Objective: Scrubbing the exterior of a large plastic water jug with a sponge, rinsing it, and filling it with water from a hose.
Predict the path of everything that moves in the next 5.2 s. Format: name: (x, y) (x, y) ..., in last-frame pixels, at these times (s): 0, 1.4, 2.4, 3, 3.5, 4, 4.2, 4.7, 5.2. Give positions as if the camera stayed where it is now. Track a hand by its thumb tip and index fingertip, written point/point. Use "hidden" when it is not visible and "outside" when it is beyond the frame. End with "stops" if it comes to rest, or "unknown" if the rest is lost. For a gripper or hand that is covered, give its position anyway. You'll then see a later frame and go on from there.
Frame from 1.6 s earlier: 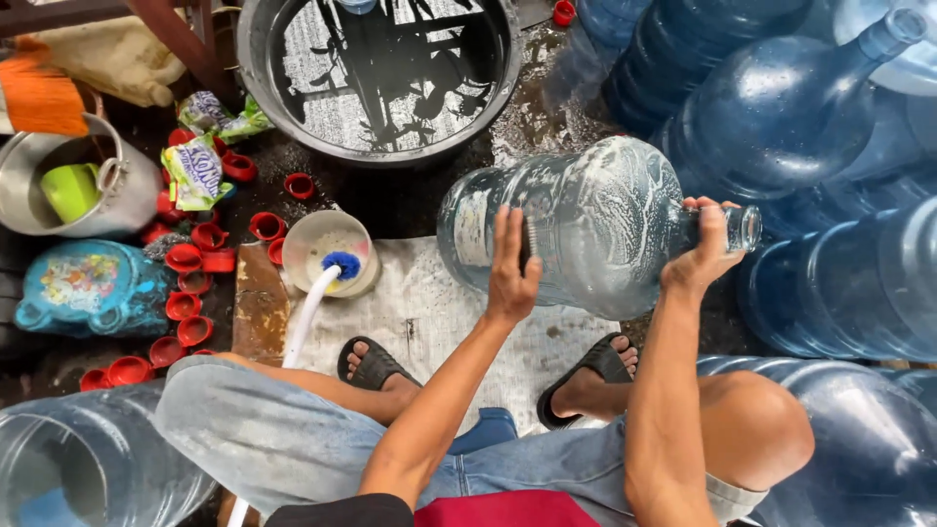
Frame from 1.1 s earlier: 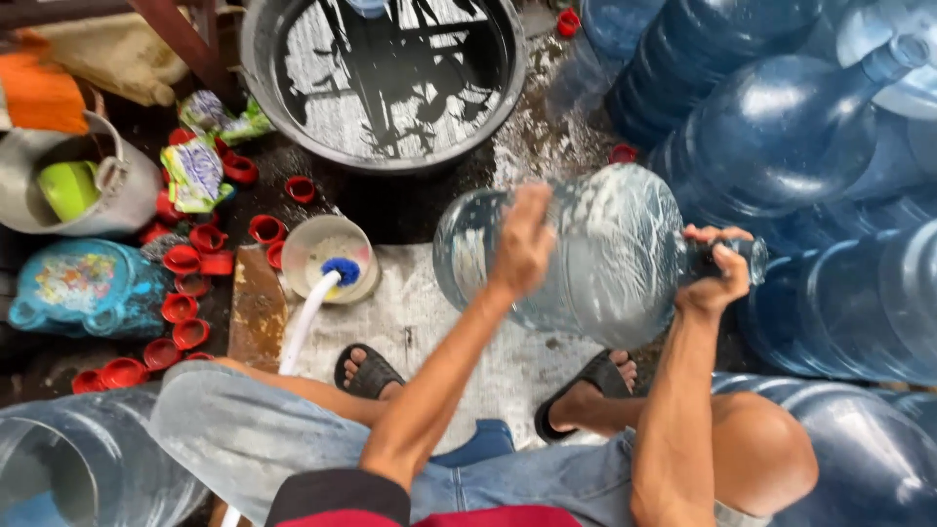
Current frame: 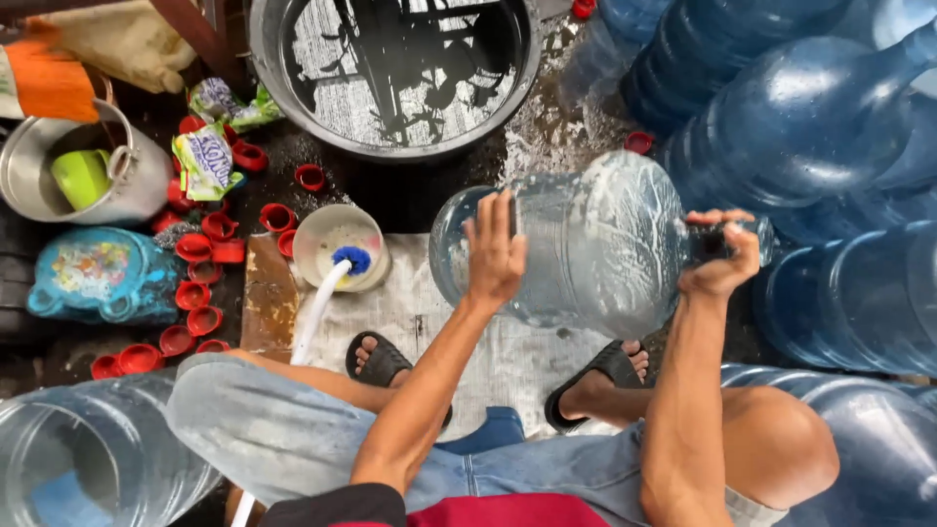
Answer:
clear plastic water jug: (578, 249) (586, 256) (577, 239) (582, 235) (578, 234) (585, 235) (582, 229) (572, 225) (570, 224)
small hand scrub brush: (511, 222) (562, 243) (557, 250) (517, 239) (491, 250) (572, 216) (574, 226) (581, 273) (596, 295)
left hand: (520, 237)/(509, 189) (572, 263)/(574, 208) (572, 268)/(560, 213) (526, 248)/(515, 207) (482, 251)/(477, 205) (578, 229)/(562, 183) (581, 246)/(572, 198) (593, 283)/(579, 249) (622, 303)/(619, 277)
right hand: (734, 231)/(731, 219) (735, 216)/(730, 225) (710, 212)/(720, 212) (716, 219)/(709, 222) (715, 213)/(714, 222) (705, 218)/(719, 221) (708, 217)/(716, 224) (712, 212)/(716, 219) (717, 210)/(714, 222)

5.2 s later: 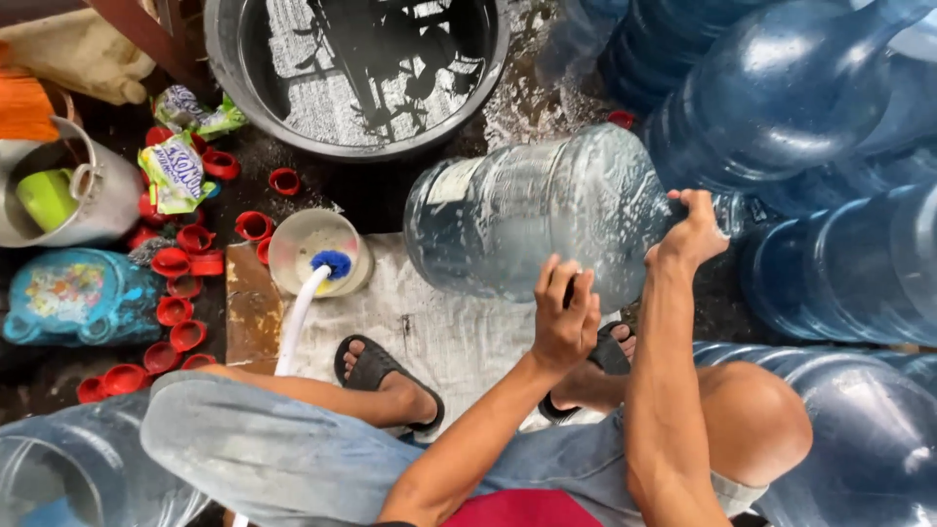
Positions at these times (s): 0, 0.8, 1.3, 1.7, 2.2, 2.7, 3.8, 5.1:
clear plastic water jug: (545, 217) (528, 262) (538, 241) (520, 242) (501, 253) (499, 249) (522, 258) (532, 240)
small hand scrub brush: (568, 290) (507, 181) (521, 227) (538, 287) (526, 268) (545, 293) (380, 284) hidden
left hand: (595, 297)/(590, 270) (511, 167)/(494, 129) (533, 233)/(503, 192) (554, 292)/(521, 254) (549, 281)/(540, 238) (571, 308)/(569, 273) (390, 285)/(358, 265) (334, 241)/(317, 229)
right hand: (691, 193)/(689, 206) (645, 217)/(650, 203) (660, 197)/(677, 191) (654, 208)/(671, 201) (649, 231)/(661, 217) (650, 220)/(661, 212) (664, 248)/(663, 256) (588, 223)/(626, 200)

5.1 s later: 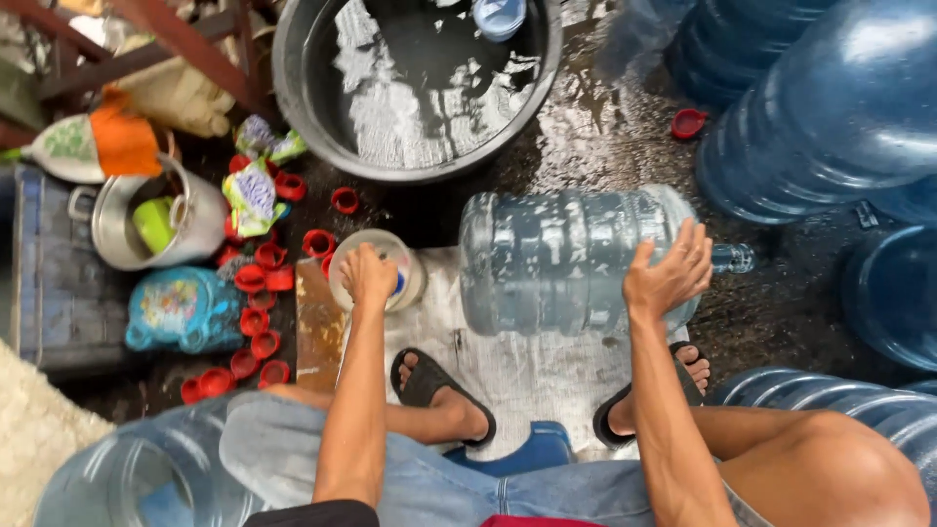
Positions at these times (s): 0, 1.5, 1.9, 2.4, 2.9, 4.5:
clear plastic water jug: (583, 263) (601, 224) (586, 249) (598, 242) (556, 254) (575, 235)
small blue plastic cup: (499, 15) (519, 64) (650, 143) (620, 161) (431, 113) (509, 42)
left hand: (388, 263)/(373, 251) (484, 100)/(480, 92) (619, 178)/(608, 147) (539, 195)/(552, 137) (403, 139)/(377, 101) (471, 50)/(459, 9)
right hand: (645, 246)/(689, 221) (644, 209)/(672, 186) (621, 208)/(660, 182) (517, 242)/(540, 213) (712, 228)/(711, 259) (549, 221)/(573, 154)

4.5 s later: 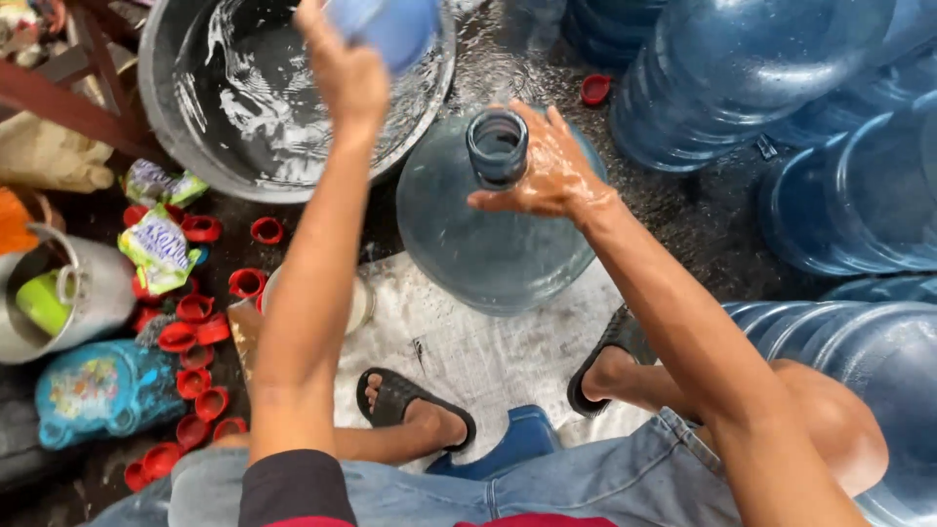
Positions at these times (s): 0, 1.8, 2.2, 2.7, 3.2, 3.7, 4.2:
clear plastic water jug: (501, 212) (509, 173) (523, 131) (513, 142) (516, 194) (578, 156) (596, 133)
small blue plastic cup: (384, 25) hidden (329, 162) (388, 11) (478, 20) (374, 35) (371, 131)
right hand: (471, 204)/(482, 132) (505, 71)/(549, 18) (526, 17)/outside (500, 53)/outside (476, 99)/(506, 51) (578, 30)/outside (572, 12)/outside

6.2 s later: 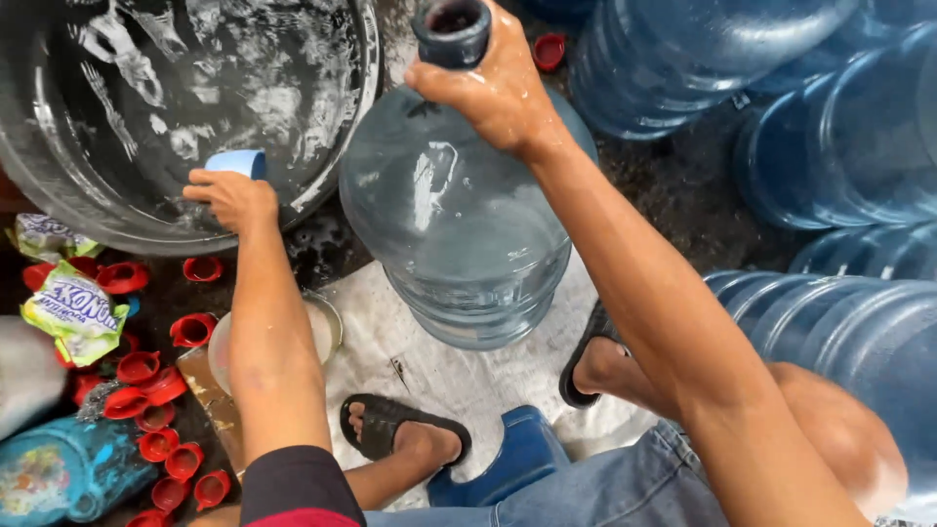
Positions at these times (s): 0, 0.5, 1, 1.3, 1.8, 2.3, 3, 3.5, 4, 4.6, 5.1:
clear plastic water jug: (468, 205) (476, 230) (485, 256) (493, 269) (474, 252) (469, 282) (459, 334) (481, 319) (480, 329) (447, 342) (447, 342)
small blue plastic cup: (237, 167) (245, 88) (398, 86) (419, 91) (247, 182) (101, 259) stops
long white-handled brush with blue head: hidden hidden hidden hidden (282, 380) (282, 380) (235, 470) (229, 432) (240, 407) (100, 494) outside
left hand: (253, 187)/(199, 176) (265, 94)/(269, 75) (337, 14)/outside (375, 12)/outside (197, 212)/(179, 192) (226, 374)/(233, 381) (261, 422)/(250, 427) (232, 414)/(211, 417) (247, 403)/(239, 415) (112, 508)/(110, 508) outside

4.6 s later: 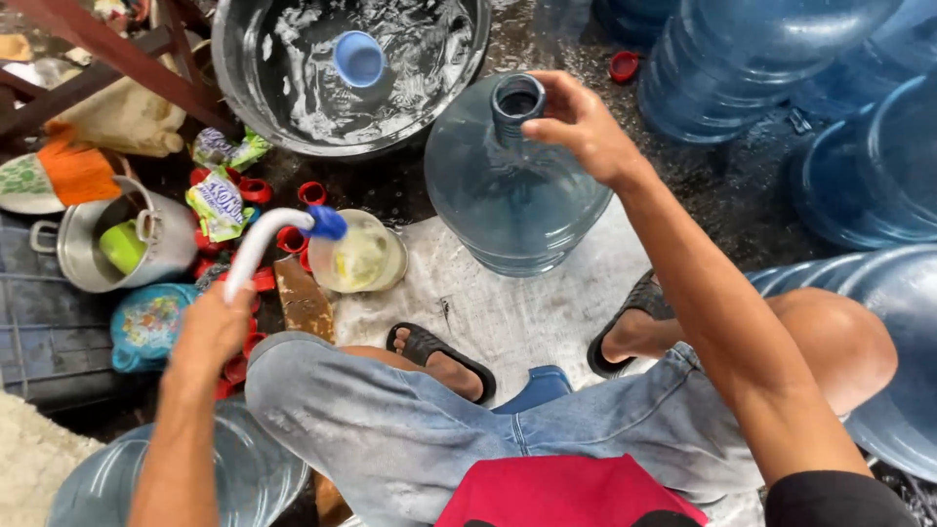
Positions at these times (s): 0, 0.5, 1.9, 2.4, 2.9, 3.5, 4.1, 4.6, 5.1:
clear plastic water jug: (518, 176) (518, 176) (518, 176) (510, 183) (514, 155) (524, 48) (527, 77) (534, 159) (504, 164)
small blue plastic cup: (359, 59) (359, 59) (359, 59) (359, 59) (359, 59) (331, 60) (414, 3) outside outside
long white-handled brush with blue head: (242, 275) (203, 126) (282, 214) (523, 89) outside stops
left hand: (247, 286)/(238, 298) (195, 206)/(161, 218) (407, 150)/(396, 144) (493, 23)/(498, 24) unknown
right hand: (524, 126)/(520, 83) (674, 36)/(636, 30) unknown

